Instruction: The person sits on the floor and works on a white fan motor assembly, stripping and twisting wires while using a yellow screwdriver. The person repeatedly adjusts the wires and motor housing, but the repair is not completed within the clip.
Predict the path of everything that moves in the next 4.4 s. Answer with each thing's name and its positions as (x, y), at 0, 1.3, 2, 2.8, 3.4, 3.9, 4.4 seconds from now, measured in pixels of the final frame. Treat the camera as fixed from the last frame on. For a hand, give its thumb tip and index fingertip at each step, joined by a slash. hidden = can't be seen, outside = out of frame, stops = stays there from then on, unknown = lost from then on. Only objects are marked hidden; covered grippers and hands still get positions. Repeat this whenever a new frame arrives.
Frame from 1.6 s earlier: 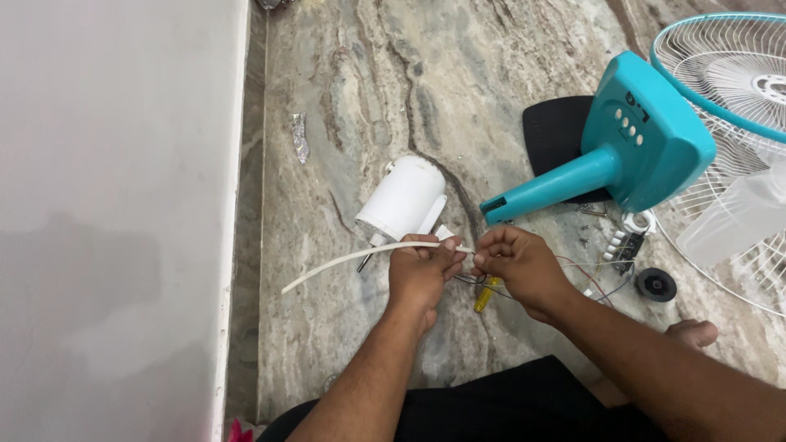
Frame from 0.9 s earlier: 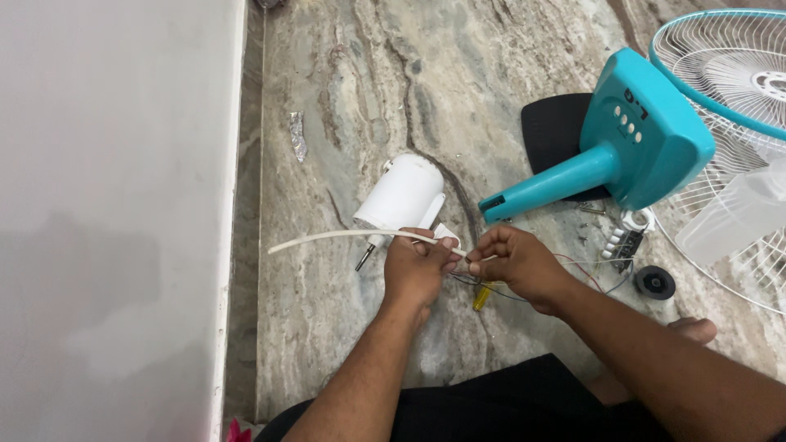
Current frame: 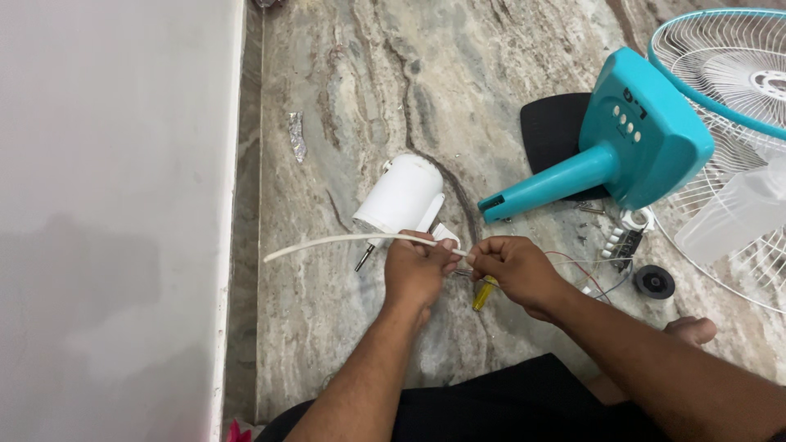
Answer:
white insulating sleeve tube: (366, 236) (385, 215) (403, 221) (380, 195) (397, 205) (390, 196) (382, 189)
left hand: (449, 241)/(440, 237) (459, 242)/(444, 233) (465, 250)/(452, 240) (433, 229)/(425, 219) (438, 230)/(435, 227) (437, 235)/(437, 231) (431, 233)/(430, 225)

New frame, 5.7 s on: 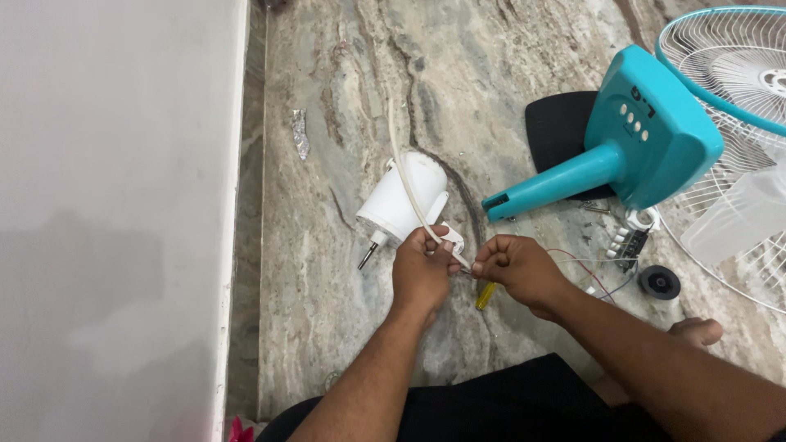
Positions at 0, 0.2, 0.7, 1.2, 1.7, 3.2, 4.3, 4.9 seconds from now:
white insulating sleeve tube: (410, 193) (383, 184) (422, 211) (415, 221) (415, 223) (389, 210) (403, 206) (425, 243)
left hand: (447, 242)/(448, 233) (437, 238)/(437, 231) (456, 251)/(452, 240) (451, 247)/(448, 241) (454, 249)/(449, 242) (445, 246)/(440, 239) (458, 255)/(454, 249) (393, 205)/(392, 194)
right hand: (474, 268)/(477, 265) (475, 267)/(471, 260) (474, 265)/(489, 252) (476, 271)/(482, 251) (469, 272)/(468, 275) (472, 264)/(464, 269) (472, 271)/(467, 273) (493, 269)/(497, 271)

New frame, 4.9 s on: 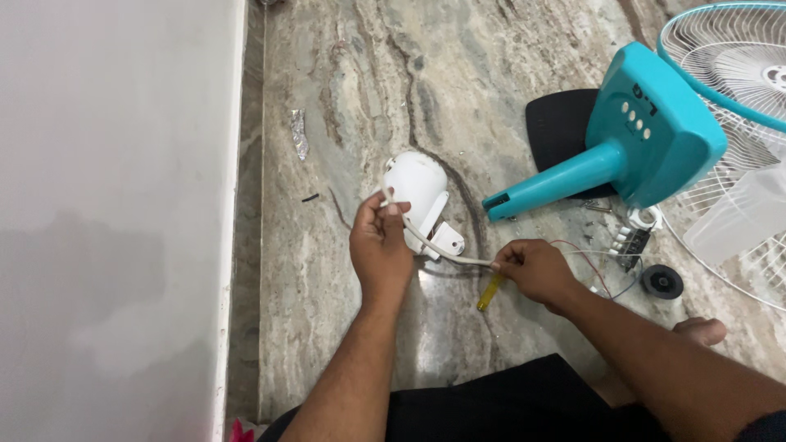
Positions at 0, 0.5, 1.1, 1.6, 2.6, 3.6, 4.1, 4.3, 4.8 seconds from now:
white insulating sleeve tube: (426, 242) (456, 241) (479, 248) (467, 243) (458, 241) (456, 223) (413, 243) (397, 237) (387, 234)
bunch of thin colored motor wires: (499, 268) (496, 264) (496, 264) (495, 264) (496, 263) (496, 269) (496, 266) (492, 266) (484, 262)
left hand: (394, 204)/(393, 193) (447, 221)/(442, 213) (478, 238)/(475, 224) (452, 228)/(454, 217) (423, 233)/(423, 230) (425, 216)/(422, 202) (465, 248)/(467, 246) (454, 245)/(460, 247) (443, 241)/(447, 242)
right hand: (495, 268)/(500, 270) (497, 260)/(498, 263) (501, 255)/(500, 259) (504, 255)/(503, 259) (513, 254)/(512, 258) (502, 254)/(500, 256) (480, 260)/(480, 260) (473, 269)/(470, 257) (478, 260)/(470, 264)

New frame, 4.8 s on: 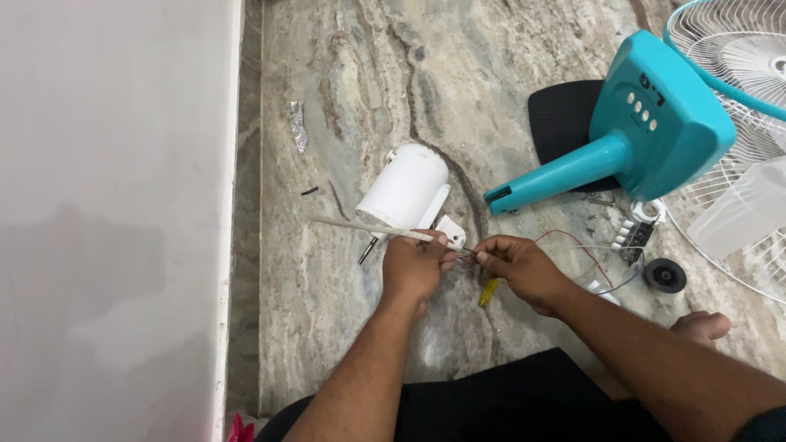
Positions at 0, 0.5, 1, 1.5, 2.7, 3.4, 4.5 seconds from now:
white insulating sleeve tube: (387, 230) (386, 237) (387, 247) (401, 238) (393, 229) (395, 226) (483, 233)
bunch of thin colored motor wires: (485, 258) (485, 260) (487, 262) (487, 263) (486, 263) (486, 265) (510, 279)
left hand: (444, 237)/(448, 238) (451, 242)/(450, 240) (461, 252)/(458, 246) (460, 253)/(455, 248) (460, 251)/(454, 248) (458, 255)/(455, 250) (443, 309)/(457, 307)
right hand: (479, 256)/(471, 260) (478, 259)/(475, 264) (472, 260)/(468, 264) (472, 264)/(467, 268) (478, 265)/(475, 255) (475, 270)/(476, 252) (512, 205)/(504, 186)

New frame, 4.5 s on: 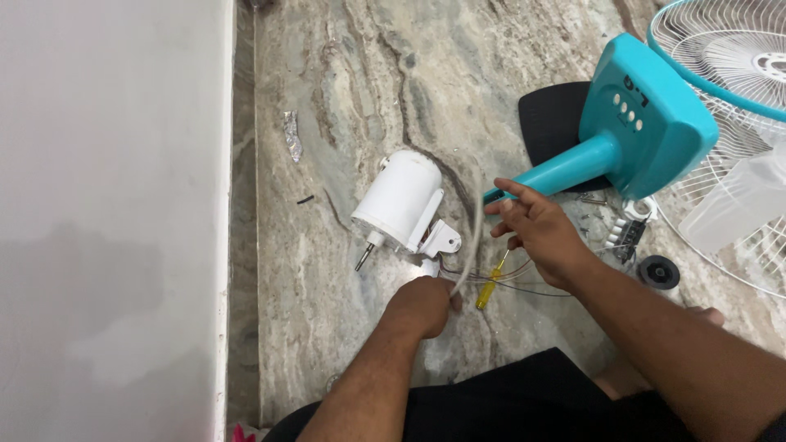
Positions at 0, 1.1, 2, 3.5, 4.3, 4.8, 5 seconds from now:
white insulating sleeve tube: (476, 233) (473, 255) (452, 335) (427, 343) (446, 323) (427, 291) (432, 270)
bunch of thin colored motor wires: (504, 279) (506, 273) (506, 276) (506, 275) (502, 247) stops
left hand: (438, 310)/(452, 307) (459, 272)/(460, 275) (428, 314)/(439, 303) (446, 332)/(447, 320) (430, 296)/(426, 308) (372, 218)/(396, 257) (321, 195)/(384, 232)
right hand: (504, 205)/(495, 187) (527, 200)/(522, 219) (474, 368)/(499, 367) (461, 291)/(457, 291) (491, 258)/(491, 262) stops

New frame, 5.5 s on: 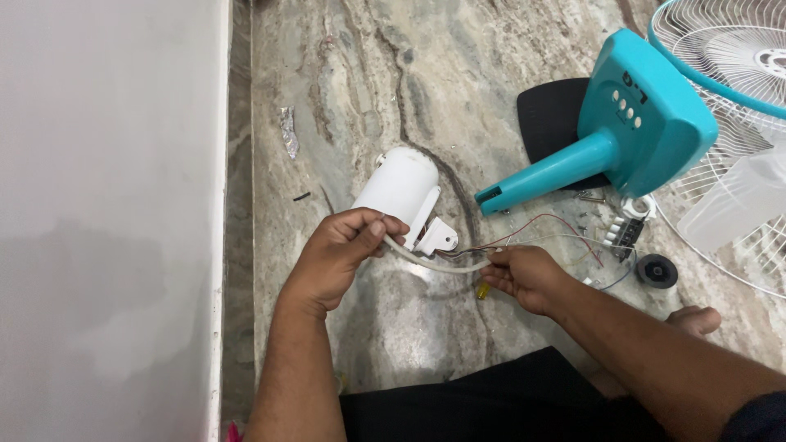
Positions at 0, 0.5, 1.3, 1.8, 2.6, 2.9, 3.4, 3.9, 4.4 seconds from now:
white insulating sleeve tube: (430, 265) (436, 318) (451, 278) (419, 324) (405, 322) (439, 277) (439, 273) (430, 251) (427, 248)
bunch of thin colored motor wires: (497, 248) (497, 258) (496, 256) (504, 265) (484, 264) (489, 274) (489, 275) (492, 268) (492, 268)
left hand: (387, 224)/(401, 231) (448, 267)/(454, 275) (460, 287)/(442, 270) (438, 276)/(434, 270) (443, 283)/(434, 266) (447, 284)/(432, 265) (444, 280)/(430, 261) (431, 257)/(413, 241) (421, 248)/(409, 231)
right hand: (493, 252)/(489, 257) (461, 277)/(457, 278) (459, 275)/(459, 277) (553, 238)/(559, 206) (482, 258)/(469, 248) (492, 252)/(486, 263) (502, 257)/(492, 260) (494, 218)/(486, 223) (492, 234)/(470, 230)

